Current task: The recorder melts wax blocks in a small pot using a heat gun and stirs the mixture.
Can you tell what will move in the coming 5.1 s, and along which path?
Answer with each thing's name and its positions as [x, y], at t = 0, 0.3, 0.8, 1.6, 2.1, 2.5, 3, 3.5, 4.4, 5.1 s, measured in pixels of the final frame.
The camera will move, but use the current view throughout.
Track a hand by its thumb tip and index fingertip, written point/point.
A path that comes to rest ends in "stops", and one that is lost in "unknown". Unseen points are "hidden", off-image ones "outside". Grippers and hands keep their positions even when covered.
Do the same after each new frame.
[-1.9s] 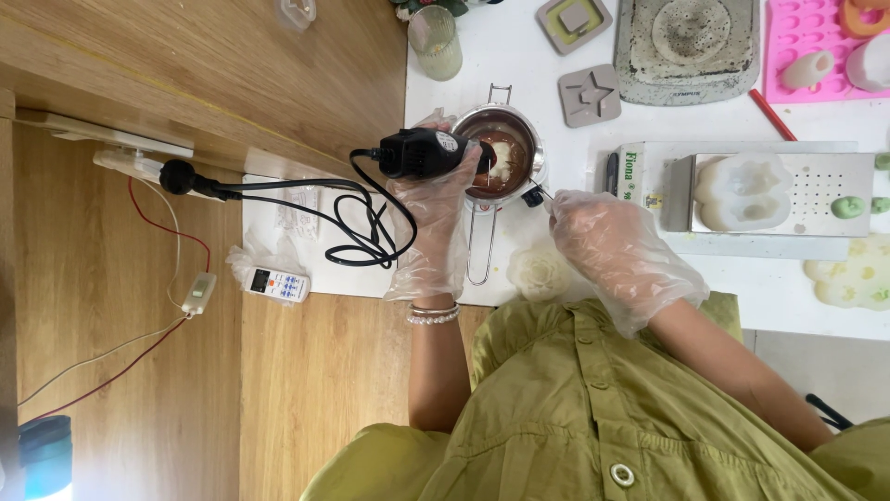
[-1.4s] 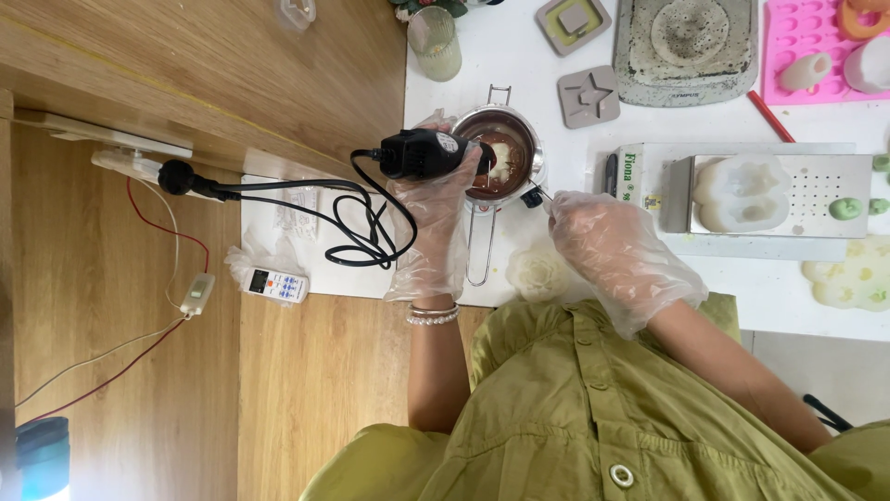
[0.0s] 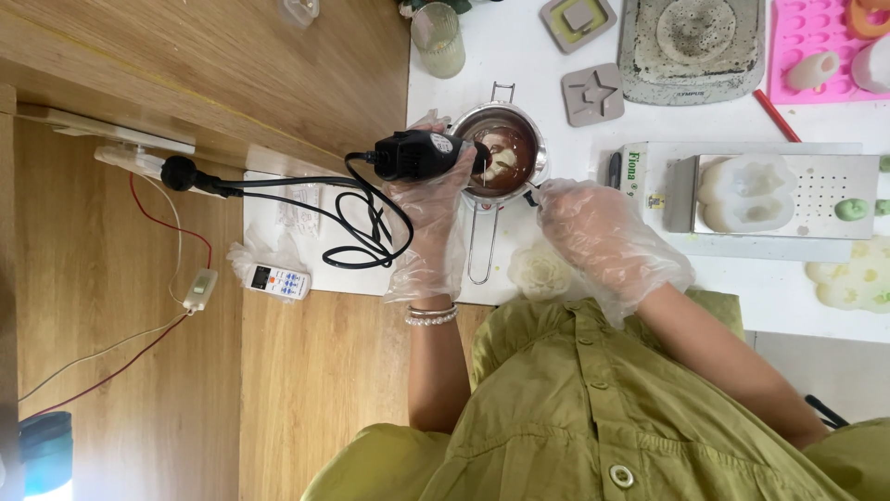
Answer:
black heat gun with red nozzle: [424, 156] [424, 155] [422, 156] [425, 154] [424, 151] [432, 146] [435, 144] [432, 144] [409, 161] [386, 168]
thin metal stirring spoon: [534, 186] [544, 169] [533, 181] [540, 178] stops
left hand: [476, 151]/[441, 124] [475, 148]/[442, 127] [473, 150]/[435, 124] [479, 149]/[440, 124] [478, 146]/[441, 119] [484, 143]/[449, 118] [487, 142]/[454, 116] [485, 142]/[450, 117] [453, 163]/[398, 127] [410, 168]/[323, 129]
right hand: [564, 214]/[561, 209] [567, 199]/[563, 195] [566, 200]/[561, 190] [563, 207]/[556, 203] [563, 196]/[560, 198] [564, 197]/[564, 201] [564, 196]/[566, 201] [562, 195]/[566, 201] stops

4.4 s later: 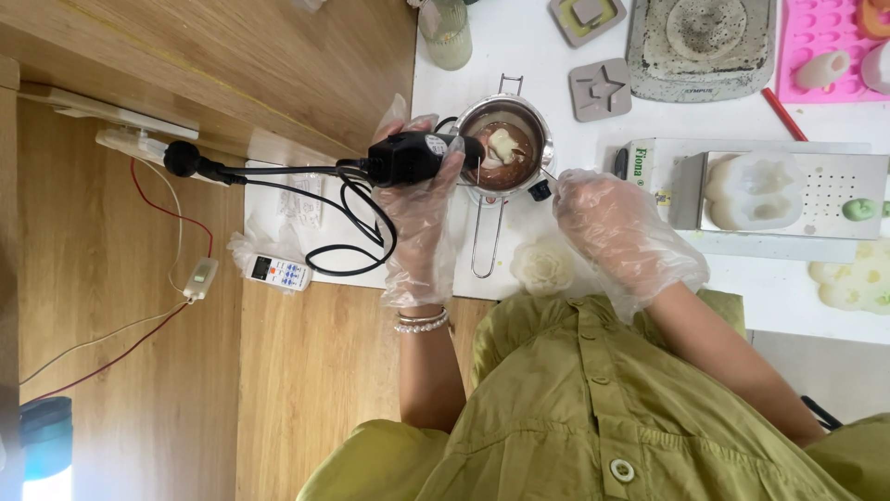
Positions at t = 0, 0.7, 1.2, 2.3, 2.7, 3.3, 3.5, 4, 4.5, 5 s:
black heat gun with red nozzle: [417, 157] [395, 163] [424, 138] [425, 132] [426, 134] [421, 136] stops
thin metal stirring spoon: [549, 174] [549, 172] [551, 171] [543, 172] [536, 180] [536, 177] [534, 179] [538, 178] [527, 188] [513, 191]
left hand: [462, 160]/[407, 122] [420, 164]/[332, 122] [465, 130]/[394, 100] [467, 122]/[400, 96] [465, 125]/[399, 100] [463, 125]/[395, 102] [464, 125]/[396, 102] [467, 127]/[397, 102] [459, 127]/[388, 103] [461, 128]/[391, 105]
right hand: [565, 196]/[570, 201] [564, 194]/[570, 201] [564, 190]/[569, 198] [563, 192]/[564, 196] [561, 209]/[560, 214] [563, 208]/[556, 204] [553, 202]/[554, 202] [558, 211]/[554, 201] [551, 207]/[546, 204] [548, 214]/[545, 210]

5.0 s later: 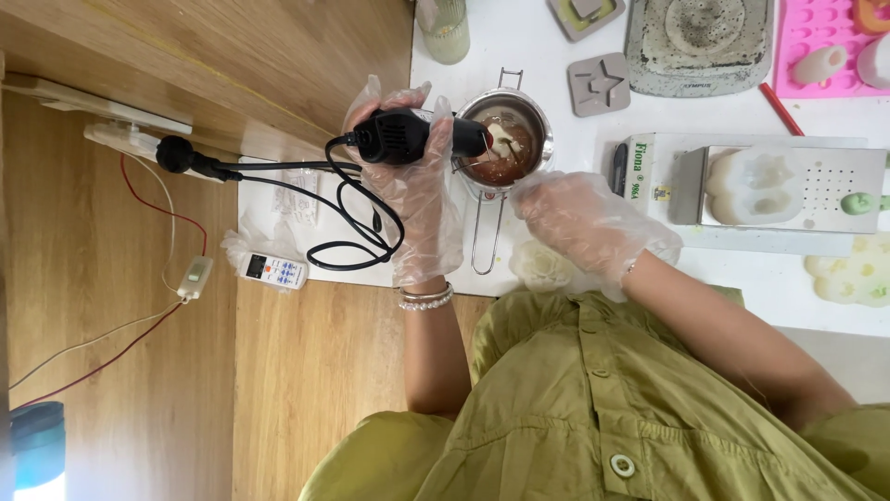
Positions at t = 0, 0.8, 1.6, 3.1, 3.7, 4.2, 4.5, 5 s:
black heat gun with red nozzle: [413, 138] [413, 140] [422, 142] [425, 143] [417, 145] [336, 223] [323, 260] [336, 261]
thin metal stirring spoon: [509, 189] [512, 170] [513, 168] [514, 169] [513, 174] [507, 173] [497, 171] [495, 177]
left hand: [457, 126]/[386, 102] [456, 130]/[385, 105] [462, 130]/[391, 104] [464, 131]/[397, 112] [460, 139]/[389, 113] [372, 207]/[284, 208] [321, 246]/[254, 252] [290, 289]/[309, 270]
right hand: [545, 212]/[541, 209] [516, 222]/[508, 214] [525, 235]/[516, 229] [531, 242]/[519, 226] [523, 235]/[517, 232] [521, 229]/[518, 228] [516, 245]/[508, 234] [506, 247]/[503, 229]

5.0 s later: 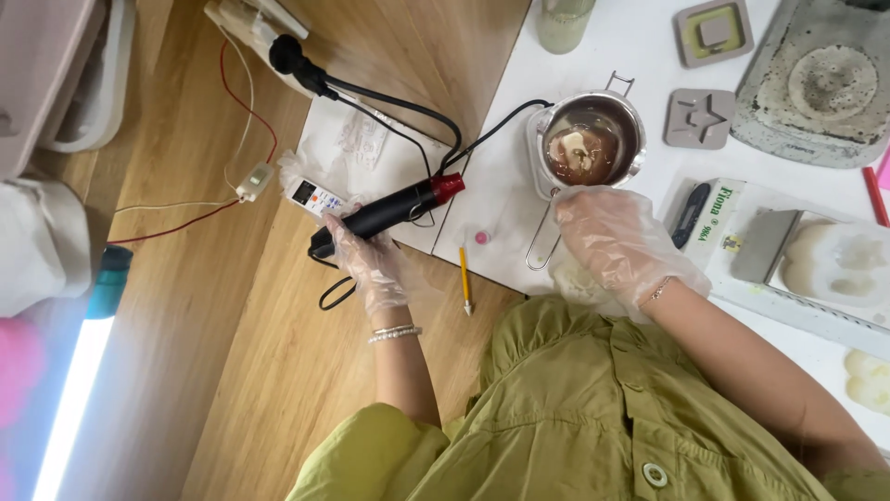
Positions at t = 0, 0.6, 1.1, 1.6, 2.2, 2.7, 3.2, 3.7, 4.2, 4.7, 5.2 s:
thin metal stirring spoon: [583, 170] [570, 164] [583, 164] [587, 167] [598, 170] [627, 181] [622, 156] [598, 178] [594, 186] [634, 172] [615, 173]
left hand: [336, 228]/[357, 214] [352, 170]/[341, 172] [389, 165]/[356, 149] [526, 238]/[502, 210] [578, 233]/[585, 234] [585, 220]/[585, 240] stops
right hand: [574, 240]/[574, 222] [573, 213]/[572, 218] [579, 247]/[581, 224] [577, 231]/[573, 230] [615, 215]/[629, 212] [642, 186]/[651, 201] [641, 172]/[643, 179] [623, 206]/[625, 212] [614, 212]/[619, 219] [646, 180]/[644, 194] [635, 208]/[631, 209]

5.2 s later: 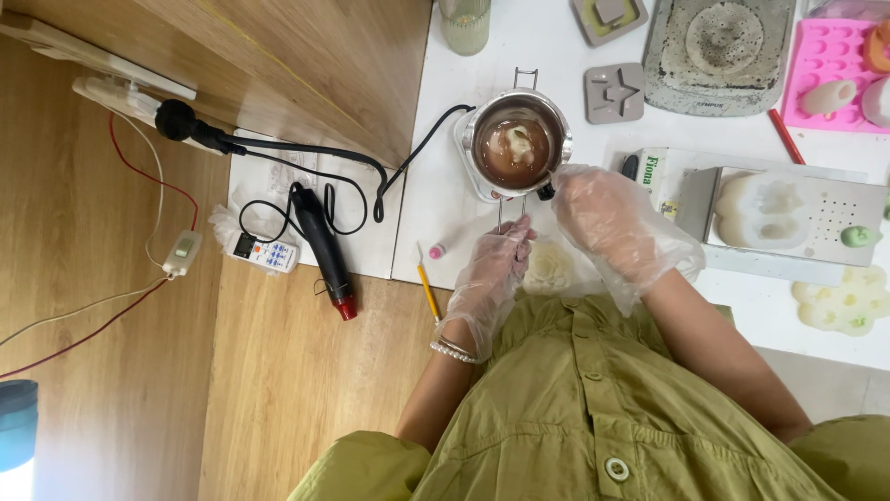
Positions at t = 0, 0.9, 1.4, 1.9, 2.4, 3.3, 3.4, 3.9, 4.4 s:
thin metal stirring spoon: [545, 166] [521, 144] [521, 140] [519, 163] [528, 182] [551, 169] [545, 174] [528, 156] [522, 162]
right hand: [569, 197]/[567, 198] [548, 184]/[546, 169] [542, 192]/[535, 176] [549, 205]/[546, 194] [564, 207]/[555, 204] [563, 189]/[568, 193] [570, 192]/[576, 196] [561, 206]/[555, 194] [535, 217]/[534, 212]

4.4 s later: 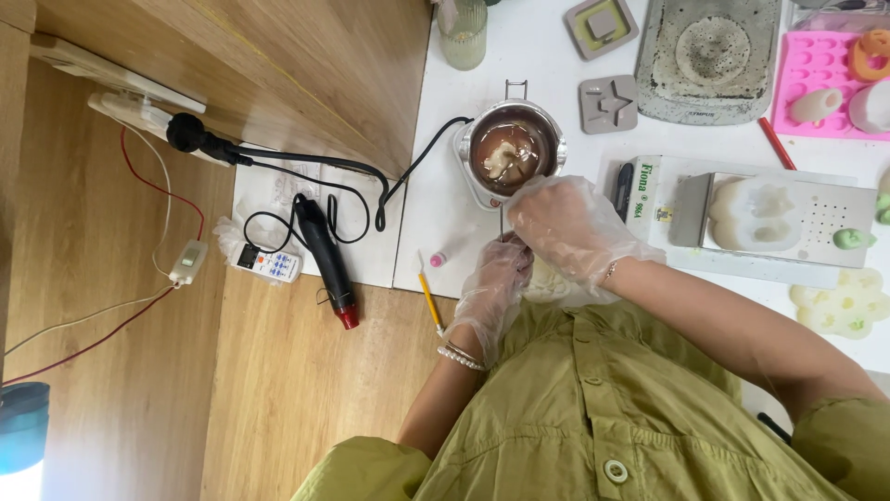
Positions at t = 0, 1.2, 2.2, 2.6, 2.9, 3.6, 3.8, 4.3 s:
left hand: [520, 242]/[525, 241] [521, 267]/[523, 262] [526, 236]/[533, 240] [527, 238]/[533, 247] [527, 234]/[532, 246] [526, 262]/[525, 259] stops
right hand: [535, 226]/[534, 221] [539, 230]/[540, 227] [552, 219]/[550, 212] [542, 210]/[548, 199] [546, 218]/[547, 219] [534, 236]/[536, 236] [536, 225]/[538, 222] [542, 231]/[543, 230]

